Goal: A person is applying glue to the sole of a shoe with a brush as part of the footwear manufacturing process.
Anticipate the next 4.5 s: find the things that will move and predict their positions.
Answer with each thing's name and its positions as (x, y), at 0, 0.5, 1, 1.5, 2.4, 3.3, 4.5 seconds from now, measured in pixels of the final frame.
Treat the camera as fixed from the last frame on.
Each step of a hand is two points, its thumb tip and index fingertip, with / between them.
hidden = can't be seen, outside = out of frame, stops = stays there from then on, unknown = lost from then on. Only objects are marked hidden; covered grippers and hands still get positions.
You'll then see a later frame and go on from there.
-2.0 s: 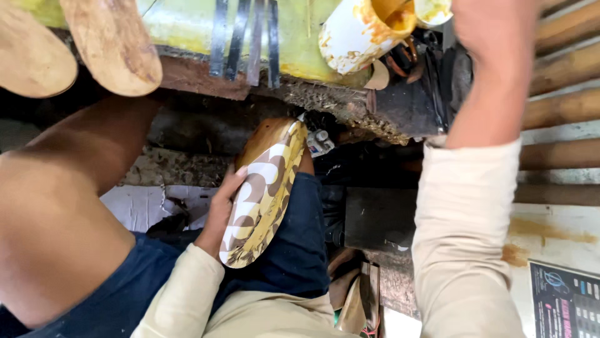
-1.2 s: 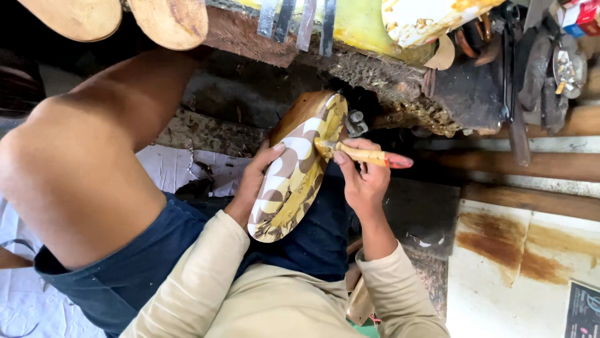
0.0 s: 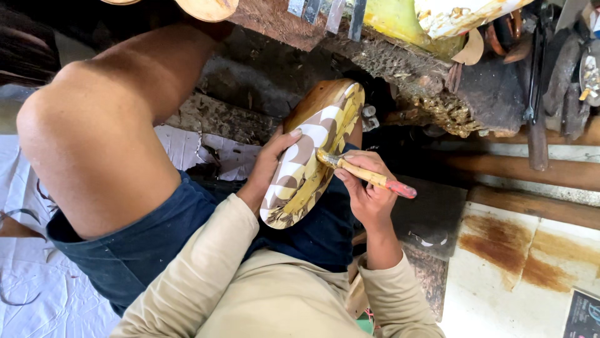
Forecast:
wooden glue brush with red tip: (366, 175) (358, 185) (350, 197) (392, 164) (345, 214) (354, 214) outside
left hand: (303, 133)/(294, 116) (302, 134)/(295, 116) (305, 133)/(293, 113) (305, 141)/(305, 130) (312, 126)/(324, 133) (308, 127)/(312, 129) (305, 128)/(339, 128)
right hand: (334, 168)/(346, 158) (324, 178)/(338, 168) (317, 189)/(331, 177) (365, 161)/(366, 155) (318, 194)/(328, 188) (322, 201)/(329, 193) outside

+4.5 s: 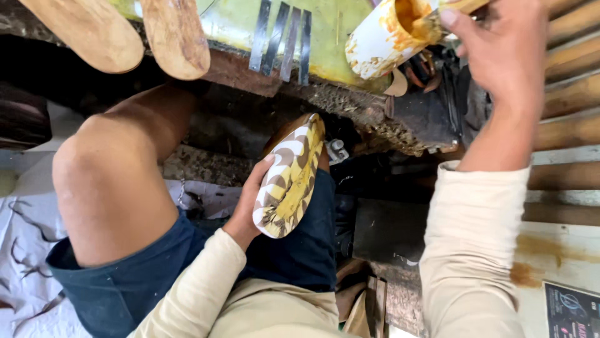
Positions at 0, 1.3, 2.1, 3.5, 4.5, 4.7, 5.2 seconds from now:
wooden glue brush with red tip: (455, 9) (337, 194) (313, 230) (349, 194) (328, 136) (380, 113) outside
brown and white patterned shoe on wooden last: (290, 175) (290, 175) (289, 176) (288, 176) (269, 159) (271, 163) (258, 160)
left hand: (272, 158)/(303, 158) (280, 152)/(295, 163) (283, 155)/(293, 159) (276, 151)/(295, 162) (242, 123)/(272, 120) (213, 131)/(258, 118) (185, 144)/(235, 120)
right hand: (451, 10)/(465, 3) (305, 196)/(312, 187) (290, 231)/(293, 221) (317, 210)/(313, 203) (296, 135)/(299, 131) (361, 111)/(352, 105) (424, 6)/(437, 4)

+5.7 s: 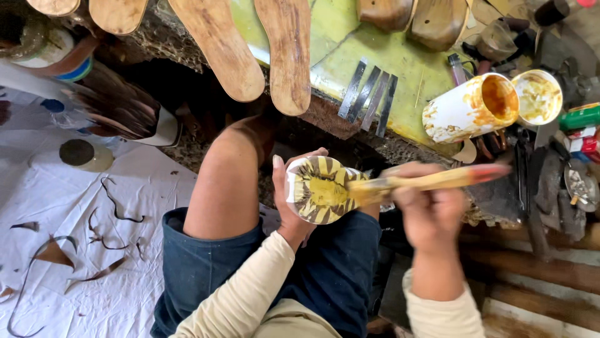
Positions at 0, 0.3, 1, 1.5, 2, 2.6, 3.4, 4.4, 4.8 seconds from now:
wooden glue brush with red tip: (427, 181) (373, 193) (374, 204) (369, 212) (383, 198) (370, 221) (387, 180) (412, 192) (416, 195)
brown and white patterned shoe on wooden last: (322, 190) (320, 190) (323, 188) (322, 189) (323, 188) (323, 186) (322, 177) (348, 212) (351, 215)
left hand: (277, 161)/(321, 153) (284, 159)/(326, 154) (293, 159)/(328, 156) (294, 160)/(327, 155) (293, 159)/(326, 155) (295, 158)/(327, 155) (301, 169)/(329, 144) (333, 161)/(367, 168) (338, 168)/(375, 177)
right hand: (416, 176)/(417, 165) (336, 182)/(347, 169) (333, 198)/(334, 187) (333, 206)/(333, 196) (343, 200)/(343, 188) (332, 212)/(333, 204) (360, 184)/(363, 177) (386, 180)/(393, 171) (379, 190)/(387, 179)

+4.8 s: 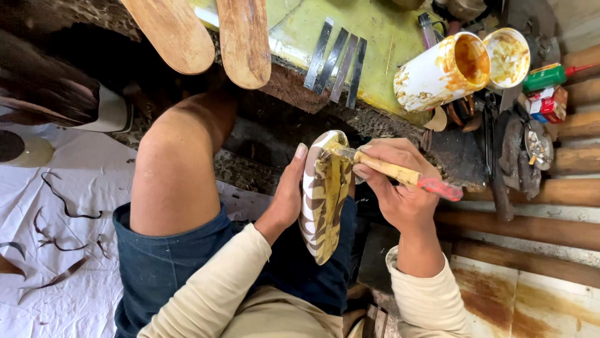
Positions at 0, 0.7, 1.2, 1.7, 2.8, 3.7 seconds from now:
wooden glue brush with red tip: (392, 170) (376, 185) (372, 194) (367, 198) (394, 184) (357, 235)
brown and white patterned shoe on wooden last: (325, 195) (325, 196) (323, 196) (321, 195) (326, 198) (318, 220)
left hand: (309, 145)/(348, 153) (311, 147)/(348, 152) (315, 148)/(342, 145) (311, 146)/(340, 143) (304, 160)/(337, 163) (357, 157)/(358, 195)
right hand: (354, 167)/(361, 155) (347, 177)/(350, 169) (341, 186)/(341, 178) (341, 192)/(340, 182) (374, 175)/(375, 166) (338, 222)/(342, 212)

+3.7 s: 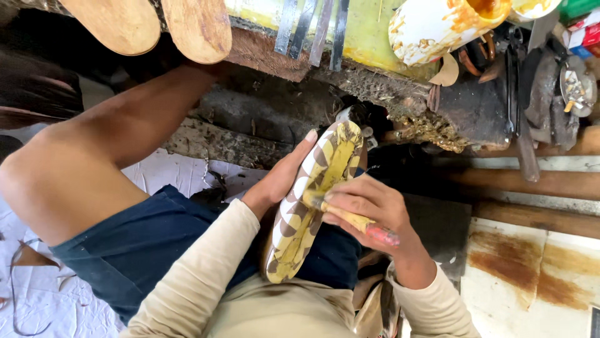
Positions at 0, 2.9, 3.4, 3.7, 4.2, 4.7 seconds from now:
wooden glue brush with red tip: (350, 217) (354, 171) (352, 175) (350, 151) (588, 2) outside
brown and white patterned shoe on wooden last: (311, 200) outside outside outside outside hidden
brown and white patterned shoe on wooden last: hidden outside outside outside (288, 140) (292, 190)
left hand: (340, 130)/(351, 171) outside outside unknown
right hand: (328, 204)/(331, 193) (341, 169)/(336, 169) (337, 172)/(335, 168) (341, 150)/(339, 148) outside outside

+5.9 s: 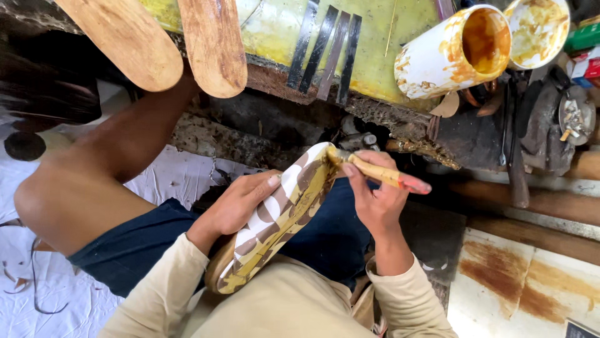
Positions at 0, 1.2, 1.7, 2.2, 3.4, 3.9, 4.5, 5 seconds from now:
wooden glue brush with red tip: (379, 172) (344, 203) (348, 183) (341, 187) (354, 177) (514, 6) (406, 160) (317, 177)
brown and white patterned shoe on wooden last: (275, 219) (267, 220) (261, 219) (259, 219) (254, 217) (258, 213) (251, 219) (244, 224)
left hand: (275, 176)/(292, 188) (266, 174)/(277, 197) (259, 176)/(274, 189) (257, 175)/(275, 188) (251, 171)/(272, 184) (244, 171)/(273, 180) (239, 178)/(265, 185) (235, 182)/(259, 183)
right hand: (347, 165)/(360, 156) (310, 193)/(322, 184) (312, 179)/(324, 173) (306, 184)/(314, 178) (326, 193)/(330, 180) (485, 32)/(516, 38) (422, 158)/(423, 142) (278, 186)/(289, 175)

